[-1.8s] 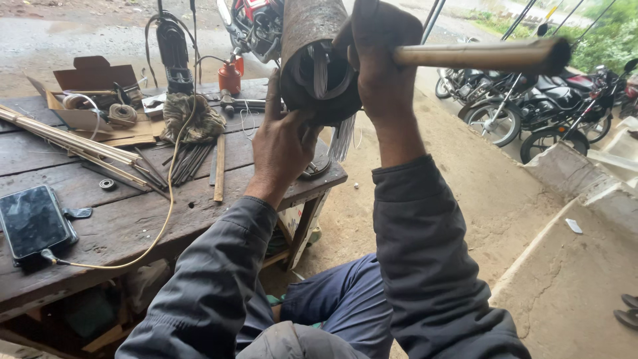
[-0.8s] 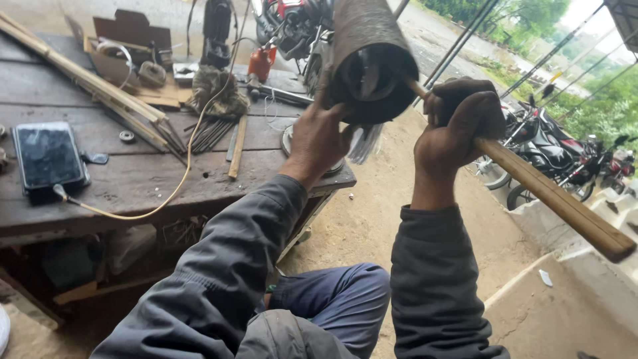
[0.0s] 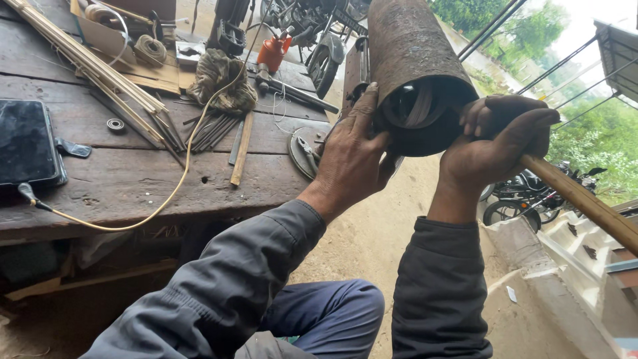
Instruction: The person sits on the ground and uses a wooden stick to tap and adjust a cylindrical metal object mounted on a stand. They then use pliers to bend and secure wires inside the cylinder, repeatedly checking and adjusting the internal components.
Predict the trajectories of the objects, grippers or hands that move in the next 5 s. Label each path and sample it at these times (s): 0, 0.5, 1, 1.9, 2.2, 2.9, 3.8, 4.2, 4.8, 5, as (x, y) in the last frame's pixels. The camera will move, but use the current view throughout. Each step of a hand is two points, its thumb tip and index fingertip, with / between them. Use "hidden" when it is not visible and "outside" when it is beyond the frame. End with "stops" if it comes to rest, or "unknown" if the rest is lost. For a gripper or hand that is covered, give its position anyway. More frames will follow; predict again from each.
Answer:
bamboo stick: (526, 160) (538, 160) (534, 153) (545, 160) (539, 151) (550, 203) (620, 238) (636, 256) outside outside
rusty metal cylinder (motor stator): (417, 75) (416, 76) (418, 83) (426, 80) (426, 82) (439, 93) (449, 86) (447, 82) (444, 86) (445, 87)
left hand: (395, 151)/(384, 138) (393, 152)/(383, 141) (393, 155)/(385, 143) (394, 156)/(386, 141) (397, 154)/(389, 139) (393, 157)/(387, 143) (423, 154)/(418, 149) (410, 147)/(406, 143) (407, 149)/(405, 147) (408, 150)/(409, 144)
right hand: (550, 118)/(491, 114) (561, 118)/(493, 117) (547, 101)/(484, 112) (571, 121)/(503, 119) (559, 104)/(494, 110) (620, 182)/(540, 182) outside/(578, 185) outside/(592, 198) outside/(614, 181) outside

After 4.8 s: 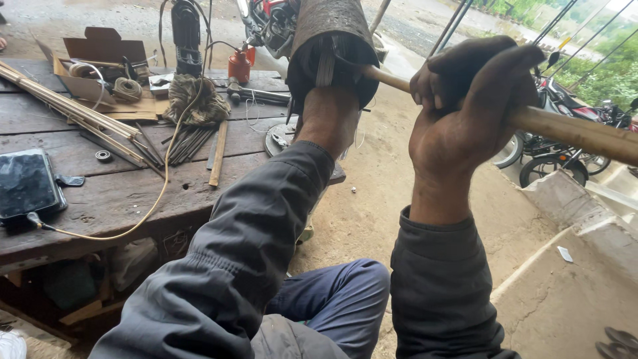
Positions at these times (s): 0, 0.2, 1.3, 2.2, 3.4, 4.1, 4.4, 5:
bamboo stick: (478, 110) (474, 81) (467, 54) (418, 58) (439, 139) (432, 108) (437, 81) (458, 60)
rusty metal cylinder (motor stator): (332, 45) (333, 46) (332, 46) (323, 38) (309, 42) stops
left hand: (348, 116)/(347, 115) (348, 116)/(348, 111) (341, 119)/(341, 110) (350, 120)/(352, 97) (296, 125)/(290, 110) (376, 17)/(395, 32) (364, 10)/(391, 41) (378, 1)/(414, 16)
right hand: (526, 67)/(451, 82) (513, 22)/(458, 47) (466, 18)/(448, 24) outside/(392, 18) (601, 262)/(540, 243) (418, 66)/(378, 68) (433, 34)/(383, 53) outside/(394, 32)

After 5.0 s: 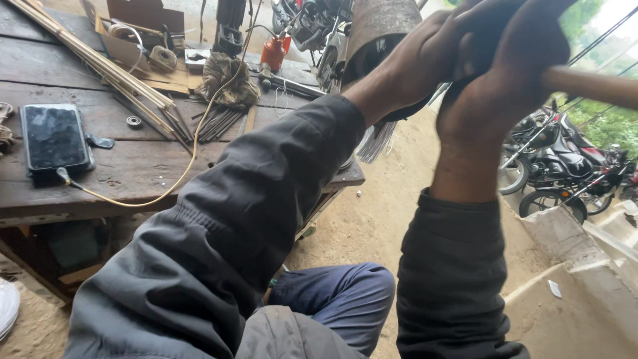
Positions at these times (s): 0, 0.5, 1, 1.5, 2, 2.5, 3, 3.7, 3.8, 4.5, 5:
bamboo stick: (543, 78) (573, 145) (570, 222) (480, 198) (511, 146) (493, 247) (429, 237) (304, 189) (298, 184) (289, 171) (289, 171)
rusty metal cylinder (motor stator): (384, 35) (384, 35) (384, 35) (384, 35) (384, 35) (418, 54) (389, 56) (397, 52) (390, 51) (384, 42) (385, 38)
left hand: (469, 7)/(497, 28) (520, 33)/(539, 55) (543, 88)/(503, 127) (461, 145)/(442, 152) (484, 117)/(472, 120) (417, 72)/(412, 37) (361, 36)/(378, 16) (360, 113)/(377, 68) (361, 110)/(393, 71) (348, 91)/(353, 69) (348, 93)/(340, 88)
right hand: (536, 10)/(485, 41) outside/(533, 87) outside/(604, 200) (543, 239)/(495, 205) outside/(562, 127) (627, 289)/(591, 290) (402, 222)/(371, 200) (285, 191)/(293, 185) (289, 176)/(286, 169) (368, 121)/(373, 106) (372, 108)/(380, 100)

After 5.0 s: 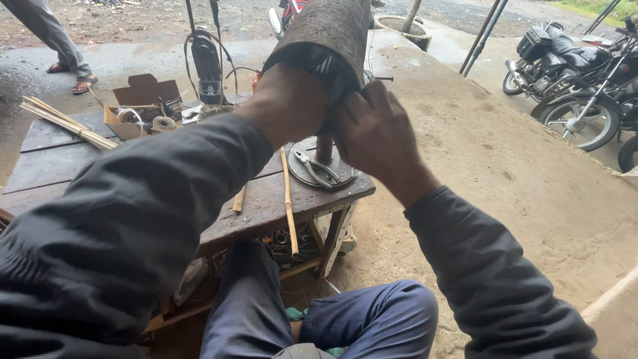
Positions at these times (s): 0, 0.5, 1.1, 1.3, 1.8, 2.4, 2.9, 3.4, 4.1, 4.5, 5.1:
bamboo stick: (288, 197) (288, 197) (288, 197) (288, 197) (286, 241) (488, 339) (414, 296) (509, 280) (499, 122) (462, 105) (443, 63)
rusty metal cylinder (motor stator): (319, 48) (328, 50) (322, 40) (320, 53) (317, 62) (339, 31) (360, 39) (352, 50) (350, 47) (340, 45) (341, 41)
coil of white wire: (364, 146) (364, 146) (364, 146) (364, 146) (364, 146) (307, 129) (288, 100) (301, 125) (287, 110) stops
left hand: (311, 112)/(304, 109) (318, 101)/(316, 102) (332, 90)/(332, 83) (326, 137)/(305, 103) (364, 89)/(341, 41) (281, 55)/(263, 30) (395, 54)/(387, 29) (329, 51)/(334, 18) (350, 110)/(347, 107) (348, 96)/(327, 68) (350, 91)/(316, 39)
right hand: (330, 123)/(335, 113) (346, 131)/(350, 123) (348, 136)/(348, 120) (338, 202)/(335, 193) (289, 248)/(286, 240) (628, 352)/(554, 310) (447, 272)/(422, 267) (570, 289)/(526, 292) (607, 170)/(555, 133) (506, 81)/(468, 63) (380, 45)/(365, 32)

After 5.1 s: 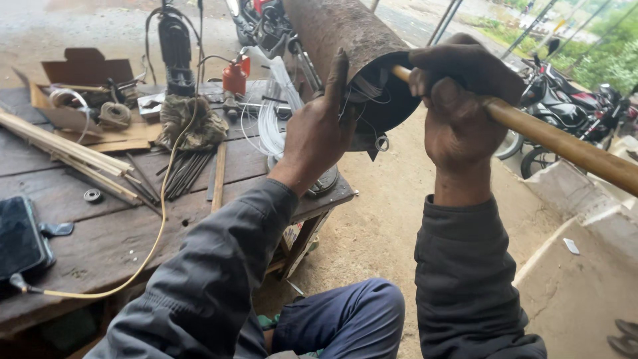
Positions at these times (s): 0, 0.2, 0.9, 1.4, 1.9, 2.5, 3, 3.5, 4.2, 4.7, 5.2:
bamboo stick: (488, 106) (492, 108) (536, 163) (556, 225) (557, 213) (560, 166) (545, 163) (610, 196) (580, 187) (571, 280) (459, 307)
rusty metal cylinder (motor stator): (354, 55) (354, 53) (363, 52) (360, 52) (372, 66) (362, 69) (359, 70) (360, 64) (360, 66) (363, 65) (370, 127)
left hand: (356, 107)/(332, 50) (363, 111)/(339, 55) (360, 108)/(341, 52) (344, 110)/(327, 50) (354, 64)/(370, 34) (328, 104)/(317, 69) (332, 95)/(319, 59) (329, 94)/(318, 55) (332, 95)/(320, 53) (331, 115)/(312, 71) (338, 309)/(341, 282)
right hand: (451, 87)/(423, 65) (455, 70)/(408, 74) (527, 97)/(456, 108) (619, 233)/(516, 192) (549, 184)/(492, 174) (558, 123)/(495, 125) (573, 107)/(500, 120) (627, 140)/(565, 126) (624, 137)/(534, 133) outside (511, 271)/(460, 266)

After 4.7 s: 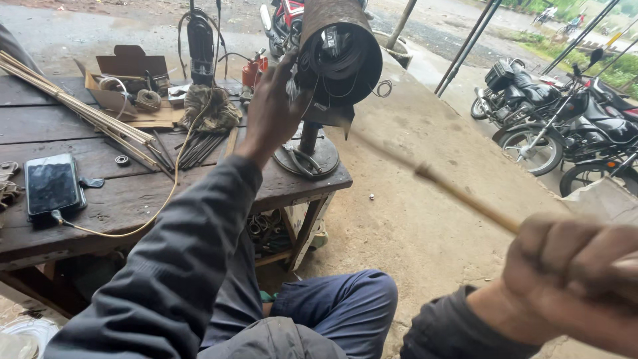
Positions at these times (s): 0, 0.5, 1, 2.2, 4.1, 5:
bamboo stick: (483, 210) (393, 243) (291, 241) (251, 102) stops
rusty metal cylinder (motor stator): (337, 45) (336, 94) hidden (340, 49) (326, 68) (337, 76)
left hand: (310, 90)/(292, 50) (306, 262)/(311, 238) (225, 224)/(227, 213) (325, 110)/(314, 107) (299, 106)/(290, 107) (304, 137)/(299, 130)
right hand: outside/(591, 259) (461, 227)/(414, 222) (374, 278)/(366, 266) (347, 112)/(343, 100) unknown

